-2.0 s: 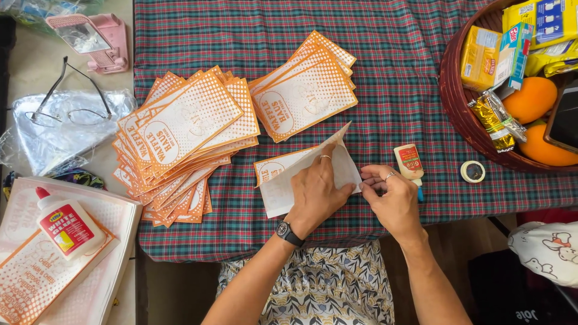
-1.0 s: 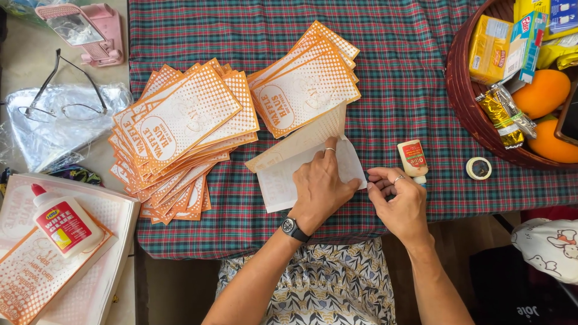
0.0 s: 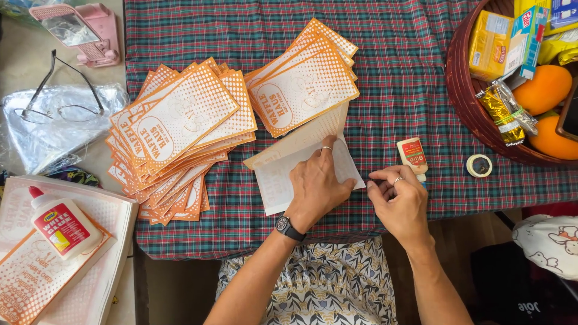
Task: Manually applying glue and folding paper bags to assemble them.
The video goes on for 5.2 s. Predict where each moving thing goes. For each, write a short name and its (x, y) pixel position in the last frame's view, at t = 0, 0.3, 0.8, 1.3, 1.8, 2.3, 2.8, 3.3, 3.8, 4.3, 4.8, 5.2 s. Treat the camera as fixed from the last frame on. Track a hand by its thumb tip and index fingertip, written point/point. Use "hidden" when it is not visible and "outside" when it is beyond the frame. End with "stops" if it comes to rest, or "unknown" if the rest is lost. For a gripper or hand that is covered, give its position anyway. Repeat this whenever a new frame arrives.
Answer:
small glue bottle with blue tip: (413, 156) (413, 156) (413, 156) (413, 156) (413, 156) (413, 156) (388, 150) (378, 137) (402, 184) (403, 198) (369, 200) (303, 212)
left hand: (353, 184)/(331, 140) (353, 183)/(331, 139) (345, 176)/(331, 136) (349, 169)/(331, 136) (351, 168)/(337, 144) (346, 166)/(336, 144) (345, 170)/(331, 143) (345, 173)/(331, 144) (344, 172)/(331, 145) (355, 184)/(334, 145) (344, 168)/(336, 160) (336, 160)/(335, 166)
right hand: (373, 183)/(372, 175) (365, 185)/(365, 181) (360, 185)/(358, 183) (359, 184)/(358, 182) (360, 184)/(361, 181) (403, 155)/(408, 150) (376, 151)/(387, 140) (368, 136)/(379, 128) (394, 183)/(404, 173) (396, 199)/(410, 190) (359, 200)/(371, 192) (294, 215)/(303, 203)

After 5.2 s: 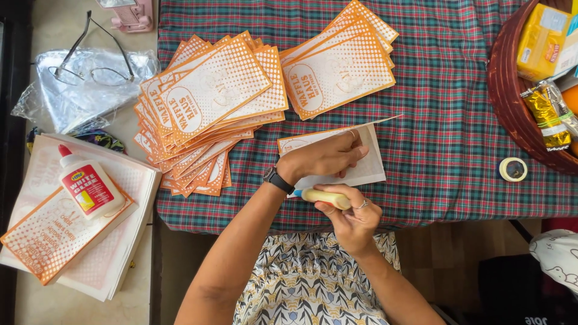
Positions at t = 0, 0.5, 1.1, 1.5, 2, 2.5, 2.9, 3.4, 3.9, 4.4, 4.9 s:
small glue bottle with blue tip: (325, 198) (445, 161) (437, 154) stops
left hand: (362, 150)/(358, 157) (366, 233)/(363, 228) (303, 203)/(314, 194) (297, 202)/(309, 189) (294, 202)/(306, 190) (297, 200)/(305, 194) (296, 200)/(305, 194) (298, 200)/(304, 194) (358, 195)/(361, 189) (379, 183)/(381, 183) (379, 184)/(382, 183)
right hand: (316, 200)/(325, 189) (447, 150)/(463, 146) (388, 189)/(381, 181) (383, 190)/(379, 181) (379, 187)/(376, 180) (379, 184)/(376, 182) (379, 183)/(376, 183) (379, 184)/(375, 182) (381, 185)/(381, 176) (400, 178)/(389, 174) (388, 182)/(386, 174)

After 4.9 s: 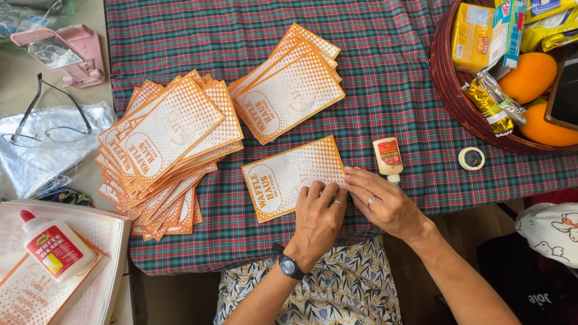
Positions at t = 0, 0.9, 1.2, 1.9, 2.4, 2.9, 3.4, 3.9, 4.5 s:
orange and white Waffle Haus paper bag: (294, 178) (294, 177) (294, 181) (293, 177) (304, 209) (161, 129) (139, 146) stops
orange and white Waffle Haus paper bag: (290, 94) (290, 94) (290, 94) (290, 94) (290, 94) (302, 150) (299, 179) (298, 179) (290, 158)
left hand: (342, 194)/(345, 193) (342, 205)/(341, 197) (340, 198)/(340, 189) (249, 182)/(228, 162) (275, 248)/(317, 203) (195, 157)/(161, 129) (310, 212)/(304, 195) (319, 212)/(308, 191) (323, 181)/(307, 142)
right hand: (347, 191)/(343, 185) (339, 182)/(327, 164) (347, 191)/(330, 145) (350, 187)/(330, 140) (344, 134)/(336, 120) (327, 172)/(305, 162) (371, 187)/(349, 175) (360, 188)/(348, 166) (349, 185)/(345, 169)

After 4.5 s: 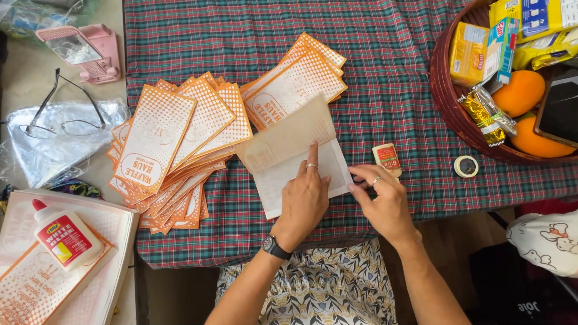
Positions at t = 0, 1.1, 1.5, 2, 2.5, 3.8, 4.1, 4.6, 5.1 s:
orange and white Waffle Haus paper bag: (294, 158) (310, 180) (316, 168) (314, 171) (316, 178) (309, 174) (308, 173) (307, 171) (301, 170)
left hand: (326, 180)/(313, 143) (301, 224)/(317, 203) (290, 193)/(306, 181) (281, 215)/(283, 193) (292, 238)/(286, 192) (279, 224)/(268, 190) (283, 229)/(267, 190) (286, 237)/(266, 189) (286, 270)/(261, 187)
right hand: (351, 185)/(348, 169) (343, 198)/(325, 174) (345, 205)/(353, 183) (303, 229)/(295, 222) (309, 231)/(301, 240) (291, 247)/(291, 236) (296, 246)/(292, 236) (306, 245)/(303, 241) (276, 239)/(275, 234)

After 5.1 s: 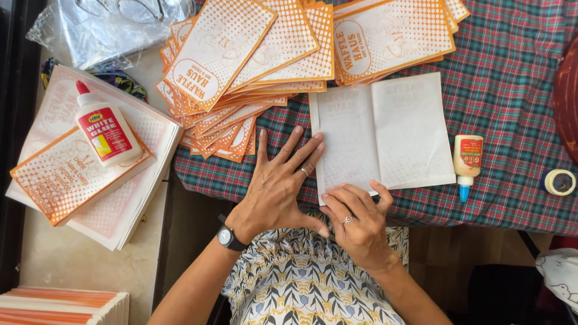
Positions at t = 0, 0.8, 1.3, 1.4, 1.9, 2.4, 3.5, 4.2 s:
orange and white Waffle Haus paper bag: (377, 136) (376, 135) (376, 132) (377, 134) (375, 135) (375, 133) (364, 131) (366, 129)
left hand: (329, 239)/(325, 144) (323, 184)/(327, 145) (325, 184)/(326, 144) (324, 183)/(327, 144) (322, 185)/(325, 142) (328, 194)/(324, 143) (376, 202)/(380, 196) (401, 201)/(401, 197)
right hand: (321, 203)/(323, 198) (320, 188)/(326, 186) (326, 192)/(330, 183) (326, 193)/(330, 183) (321, 196)/(324, 200) (339, 203)/(334, 204) (400, 206)/(394, 195) (403, 204)/(407, 199)

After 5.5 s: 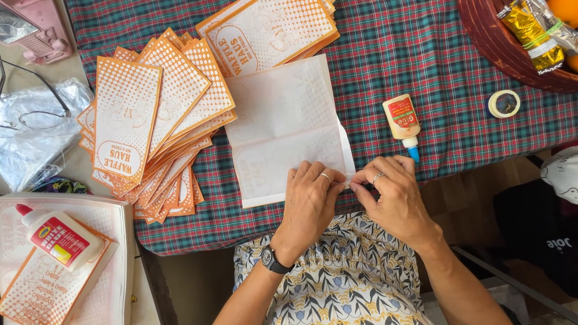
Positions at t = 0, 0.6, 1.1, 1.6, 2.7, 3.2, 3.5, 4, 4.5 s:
orange and white Waffle Haus paper bag: (287, 133) (287, 131) (285, 132) (285, 131) (286, 132) (284, 133) (283, 134) (282, 135) (278, 139)
left hand: (342, 185)/(342, 185) (342, 185)/(341, 183) (339, 182)/(339, 182) (339, 182)/(340, 181) (319, 184)/(323, 177) (286, 195)/(288, 188) (280, 195)/(285, 188) (319, 203)/(335, 190) (328, 207)/(317, 205)
right hand: (353, 184)/(353, 185) (348, 184)/(352, 184) (351, 182)/(355, 176) (348, 184)/(347, 175) (348, 179)/(355, 170) (321, 189)/(348, 167) (345, 183)/(355, 169) (358, 183)/(357, 179) (333, 217)/(321, 200)

